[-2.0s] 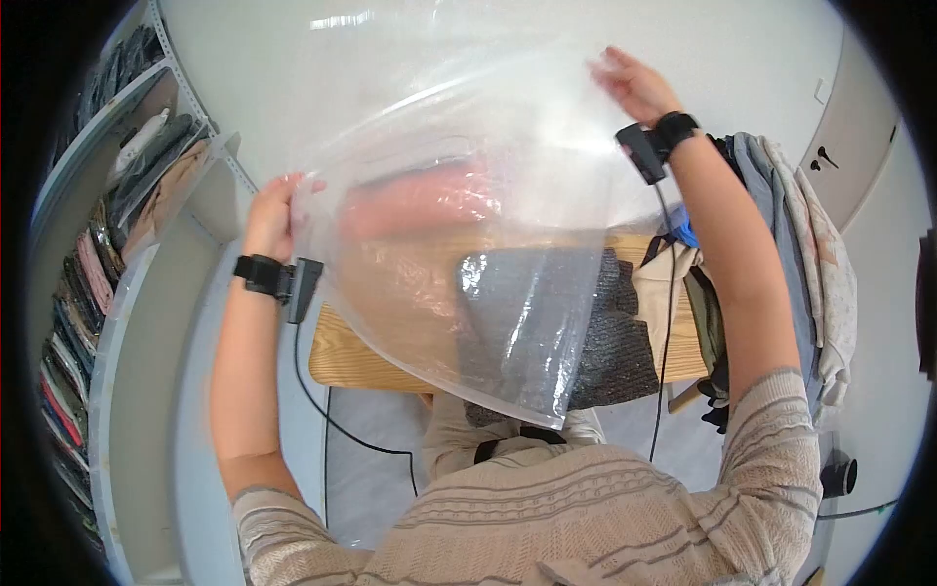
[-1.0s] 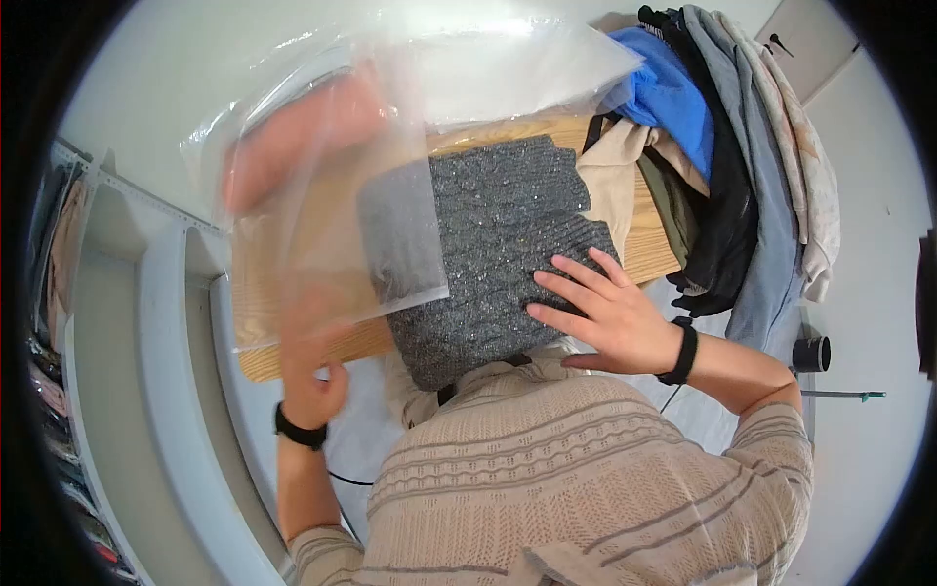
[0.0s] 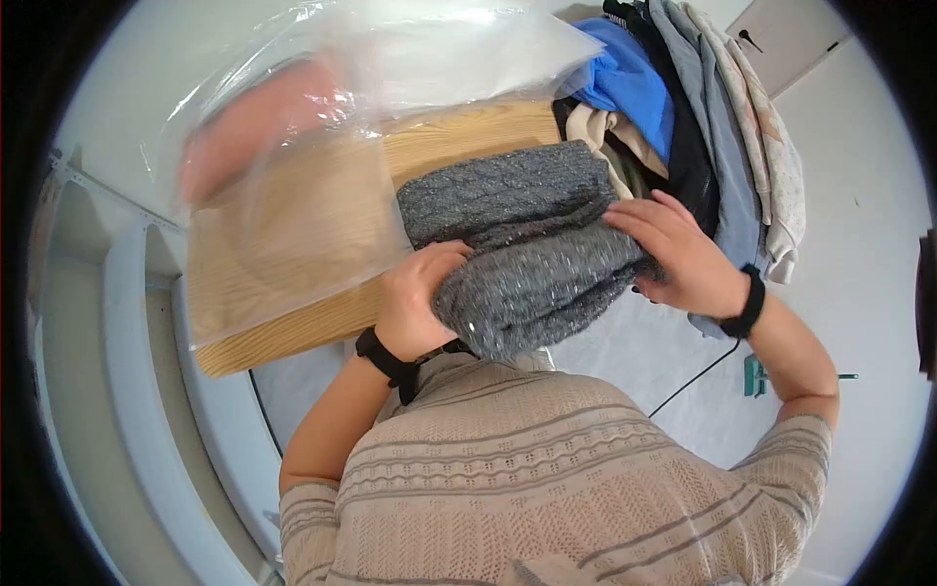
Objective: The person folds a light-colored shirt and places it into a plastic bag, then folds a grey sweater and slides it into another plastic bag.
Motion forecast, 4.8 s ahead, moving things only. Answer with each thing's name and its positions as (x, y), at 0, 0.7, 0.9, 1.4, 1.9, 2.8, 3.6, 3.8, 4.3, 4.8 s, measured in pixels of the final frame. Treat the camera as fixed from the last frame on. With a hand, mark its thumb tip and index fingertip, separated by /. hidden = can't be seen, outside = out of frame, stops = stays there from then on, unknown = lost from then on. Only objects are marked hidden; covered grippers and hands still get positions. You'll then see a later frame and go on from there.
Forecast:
clear plastic zip bag: (290, 205) (290, 205) (290, 205) (290, 205) (290, 205) (290, 218) (314, 222) (313, 218) (327, 217) (327, 231)
dark grey knit sweater: (524, 249) (510, 228) (503, 212) (498, 202) (497, 211) (625, 140) (642, 215) (637, 217) (644, 214) (649, 205)
left hand: (484, 314)/(462, 265) (478, 298)/(468, 253) (477, 276)/(465, 242) (481, 264)/(464, 236) (478, 276)/(464, 231) (292, 331)/(278, 297) (312, 348)/(308, 327) (303, 348)/(299, 335) (324, 323)/(310, 314) (272, 399)/(263, 386)
right hand: (646, 290)/(611, 229) (598, 241)/(543, 156) (586, 212)/(505, 170) (556, 195)/(481, 191) (555, 210)/(519, 203) (674, 162)/(647, 143) (658, 224)/(639, 201) (660, 225)/(640, 202) (659, 220)/(636, 194) (668, 217)/(645, 196)

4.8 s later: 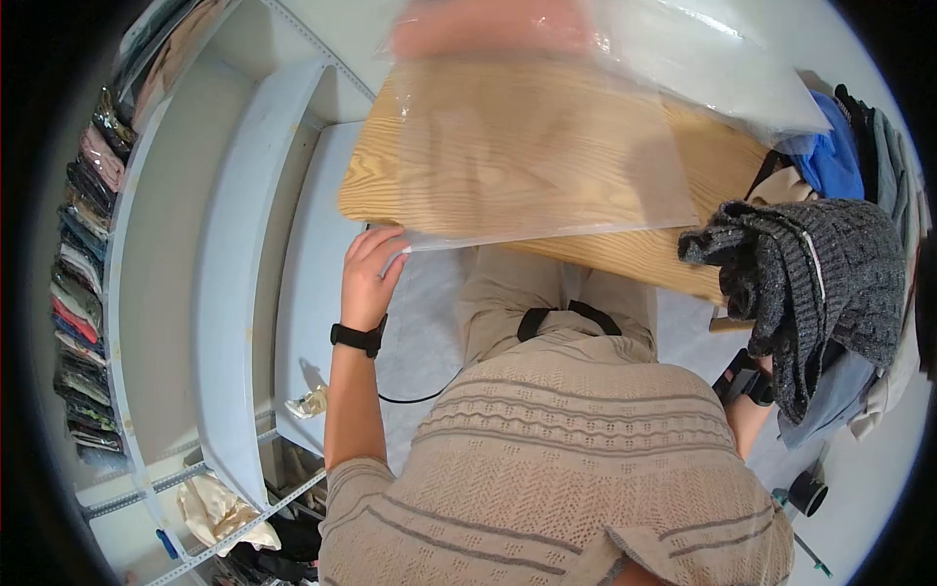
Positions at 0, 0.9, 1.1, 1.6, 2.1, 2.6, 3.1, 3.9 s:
clear plastic zip bag: (534, 146) (554, 147) (562, 144) (581, 114) (592, 117) (591, 118) (589, 100) (635, 99)
dark grey knit sweater: (805, 286) (804, 284) (801, 285) (826, 285) (844, 287) (839, 286) (786, 247) (729, 260)
left hand: (404, 259)/(404, 243) (455, 245)/(469, 230) (469, 248)/(484, 240) (554, 227)/(592, 204) (585, 200)/(594, 198) (605, 205)/(659, 194) (598, 177)/(653, 142) (739, 207)/(805, 191)
right hand: (812, 307)/(803, 278) (817, 318)/(807, 288) (816, 318)/(806, 288) (830, 318)/(817, 292) (825, 345)/(831, 314) (817, 343)/(827, 309) (791, 315)/(807, 250) (732, 277)/(735, 229)

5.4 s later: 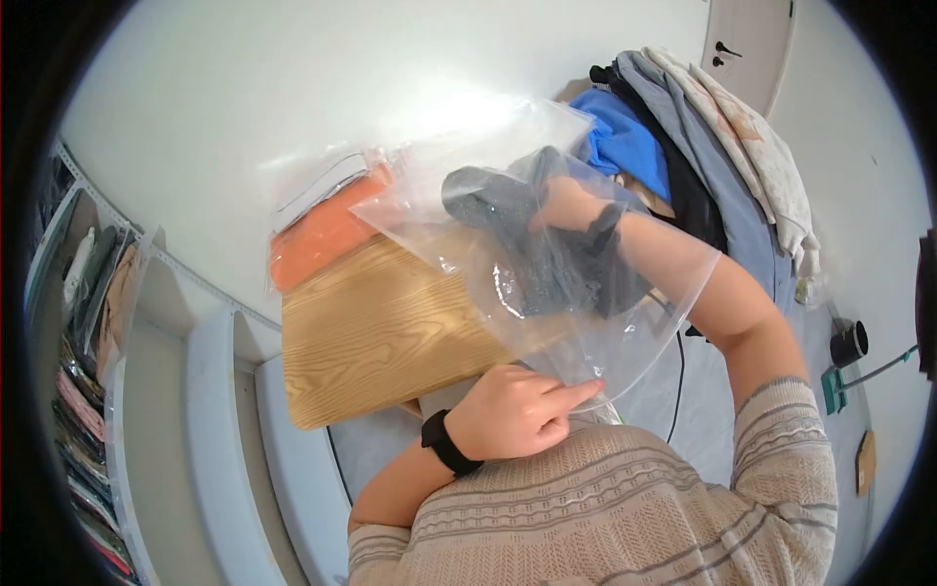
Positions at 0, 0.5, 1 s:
clear plastic zip bag: (542, 264) (508, 275) (505, 279)
dark grey knit sweater: (549, 242) (523, 243) (498, 263)
left hand: (556, 412)/(602, 386) (495, 419)/(535, 392) (502, 420)/(537, 385)
right hand: (535, 222)/(547, 198) (508, 224)/(523, 206) (522, 233)/(532, 211)

